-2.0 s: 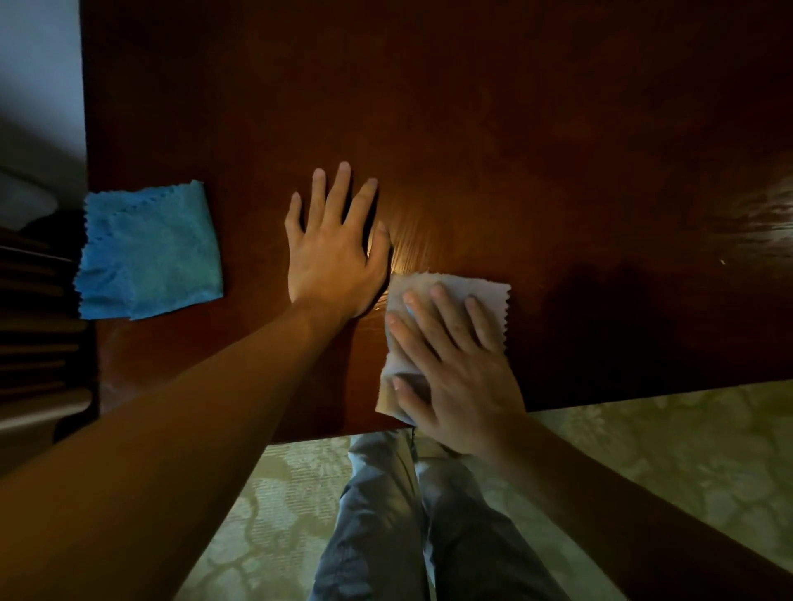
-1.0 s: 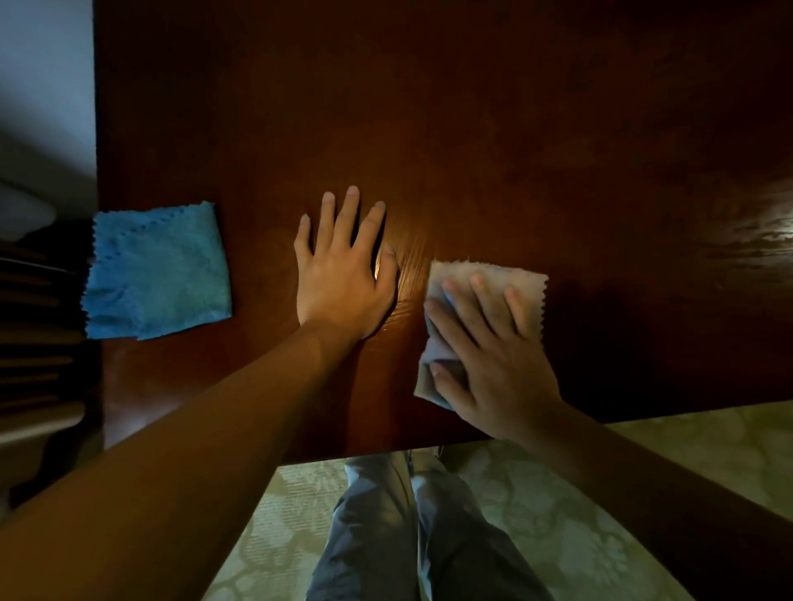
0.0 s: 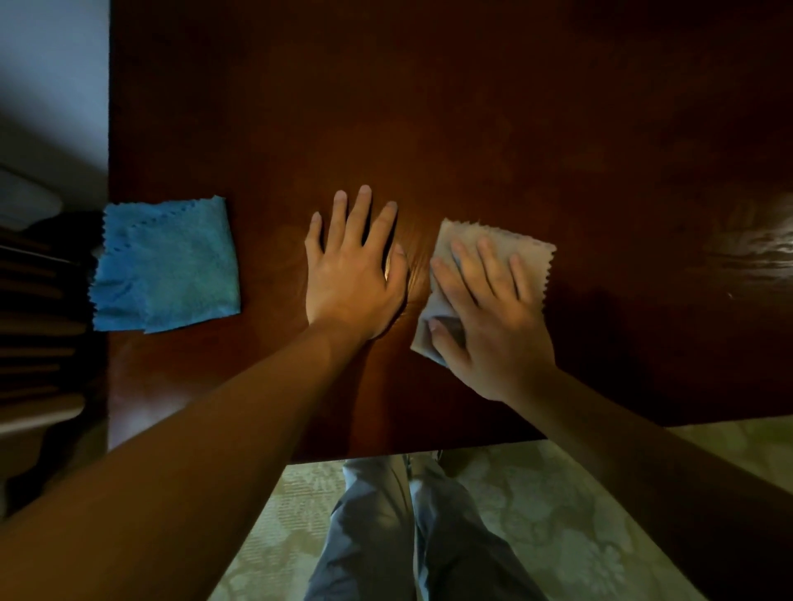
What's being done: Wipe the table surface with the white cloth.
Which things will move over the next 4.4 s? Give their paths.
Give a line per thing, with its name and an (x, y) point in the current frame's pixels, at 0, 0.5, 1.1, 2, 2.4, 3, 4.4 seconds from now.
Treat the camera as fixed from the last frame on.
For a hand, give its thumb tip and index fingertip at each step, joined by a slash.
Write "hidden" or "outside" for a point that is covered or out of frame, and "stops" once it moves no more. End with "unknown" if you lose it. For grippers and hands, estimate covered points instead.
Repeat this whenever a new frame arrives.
white cloth with zigzag edges: (484, 297) (493, 192) (488, 277) (485, 219) (486, 123) (482, 176) (481, 13)
left hand: (396, 244)/(384, 201) (396, 245)/(384, 201) (398, 244)/(384, 202) (394, 219)/(390, 188) (410, 115)/(403, 77) (413, 119)/(404, 82) (417, 120)/(400, 86)
right hand: (437, 316)/(447, 258) (441, 204)/(456, 149) (433, 299)/(444, 238) (437, 239)/(443, 187) (445, 144)/(448, 95) (437, 201)/(438, 148) (436, 41)/outside

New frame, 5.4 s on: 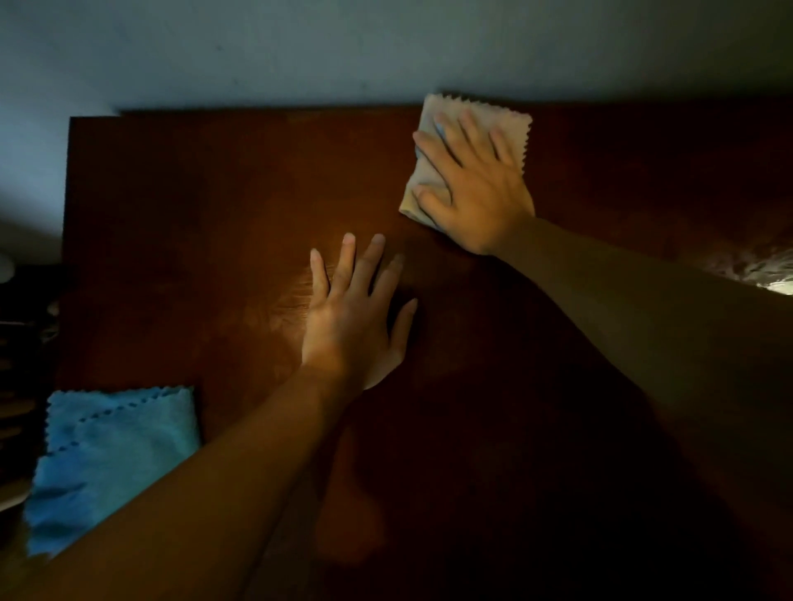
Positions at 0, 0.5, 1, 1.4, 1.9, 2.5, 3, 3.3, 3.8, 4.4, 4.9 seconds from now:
white cloth with zigzag edges: (468, 166) (562, 184) (475, 220) (586, 233) (500, 280) (570, 284) (503, 309) (583, 304) (482, 336) (548, 347) (488, 386)
right hand: (418, 190)/(424, 134) (513, 194)/(521, 144) (426, 233)/(438, 179) (532, 241)/(556, 191) (445, 287)/(471, 235) (523, 281)/(541, 236) (449, 322)/(458, 271) (536, 306)/(559, 260) (426, 355)/(442, 298) (486, 351)/(510, 301) (424, 396)/(447, 342)

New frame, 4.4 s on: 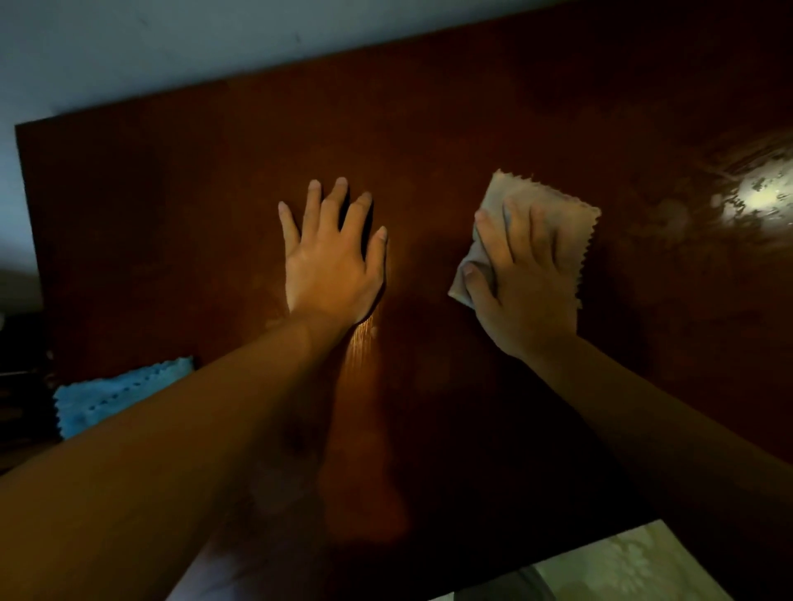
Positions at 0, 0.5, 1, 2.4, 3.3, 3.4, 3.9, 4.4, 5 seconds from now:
white cloth with zigzag edges: (527, 249) (477, 299) (561, 288) (454, 401) (467, 413) (472, 416) (604, 432) (500, 484) (665, 433)
left hand: (380, 226)/(360, 192) (381, 225)/(361, 190) (435, 256)/(431, 217) (439, 259)/(428, 221) (440, 260)/(430, 221) (448, 263)/(433, 224) (521, 346)/(514, 297) stops
right hand: (469, 266)/(483, 218) (417, 320)/(431, 268) (500, 292)/(534, 248) (394, 421)/(421, 358) (403, 438)/(421, 375) (414, 444)/(430, 383) (536, 444)/(573, 386) (441, 516)/(460, 446) (594, 433)/(631, 379)

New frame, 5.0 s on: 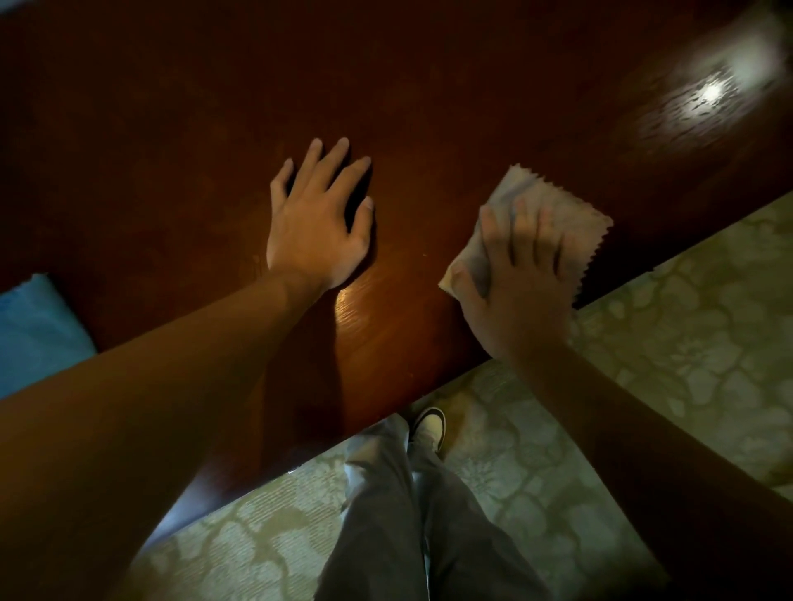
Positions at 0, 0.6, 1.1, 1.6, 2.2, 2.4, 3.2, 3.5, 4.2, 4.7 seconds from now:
white cloth with zigzag edges: (527, 250) (439, 285) (495, 192) (441, 245) (478, 170) (454, 256) (452, 162) (446, 243) (446, 126) (439, 101)
left hand: (369, 196)/(361, 153) (368, 195)/(358, 155) (369, 194)/(361, 153) (367, 193)/(359, 155) (368, 193)/(361, 154) (367, 194)/(360, 155) (366, 195)/(361, 155) (365, 194)/(358, 155) (367, 178)/(356, 143) (359, 99)/(322, 51)
right hand: (460, 266)/(493, 212) (373, 321)/(404, 247) (430, 215)/(464, 160) (385, 285)/(390, 220) (421, 196)/(444, 138) (397, 288)/(412, 227) (403, 205)/(407, 142) (398, 289)/(399, 227) (395, 160)/(405, 104) (386, 145)/(393, 89)

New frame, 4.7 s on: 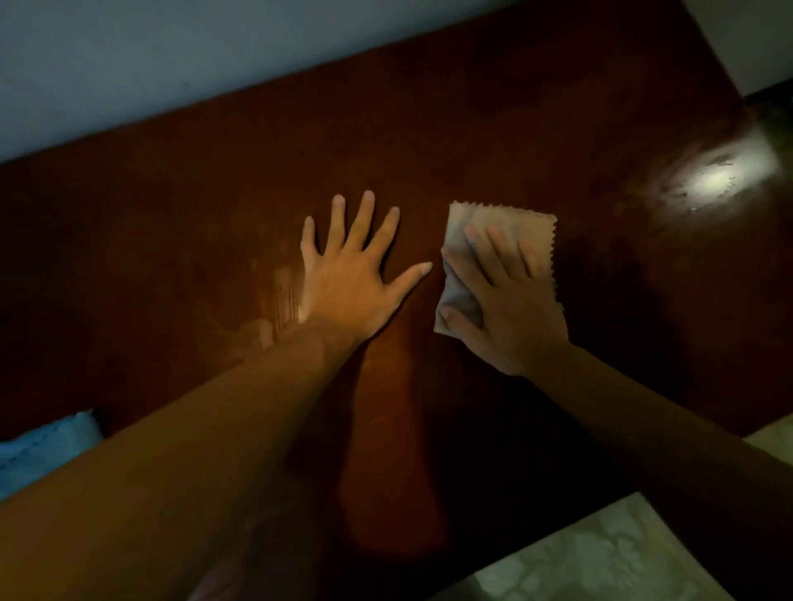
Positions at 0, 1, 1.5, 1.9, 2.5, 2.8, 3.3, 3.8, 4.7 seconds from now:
white cloth with zigzag edges: (499, 271) (478, 261) (465, 200) (467, 242) (439, 168) (454, 217) (415, 112) (440, 186) (456, 200)
left hand: (422, 262)/(390, 206) (402, 250)/(389, 209) (400, 251)/(385, 208) (400, 251)/(385, 206) (400, 251)/(379, 207) (398, 248)/(370, 204) (395, 247)/(366, 202) stops
right hand: (443, 306)/(453, 247) (431, 310)/(427, 250) (426, 251)/(417, 191) (438, 300)/(414, 244) (409, 220)/(389, 167) (426, 273)/(407, 218) (384, 162)/(370, 110) (415, 244)/(392, 190) (425, 252)/(405, 198)

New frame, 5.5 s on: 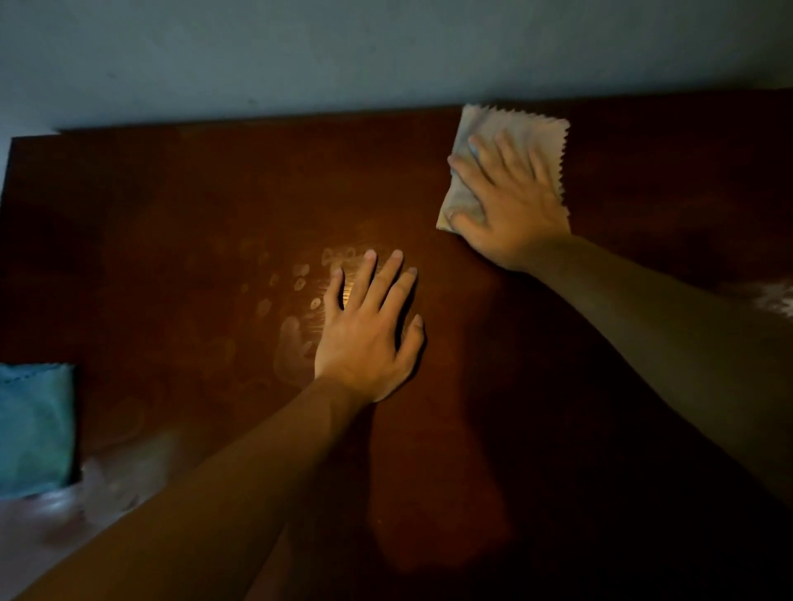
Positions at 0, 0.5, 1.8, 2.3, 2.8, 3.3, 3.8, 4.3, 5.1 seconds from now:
white cloth with zigzag edges: (508, 174) (492, 310) (500, 364) (479, 387) (428, 538) (518, 479) (495, 542) (508, 488) (549, 348)
left hand: (420, 315)/(408, 264) (421, 315)/(408, 266) (373, 407)/(375, 358) (374, 403)/(377, 358) (374, 410)/(385, 372) (463, 428)/(478, 385) (453, 437)/(467, 391) (453, 423)/(467, 382) (461, 337)/(468, 286)
right hand: (450, 212)/(458, 158) (440, 357)/(438, 293) (439, 382)/(463, 318) (416, 401)/(443, 343) (363, 566)/(382, 491) (448, 488)/(484, 428) (424, 560)/(450, 488) (437, 500)/(472, 435) (482, 367)/(511, 307)

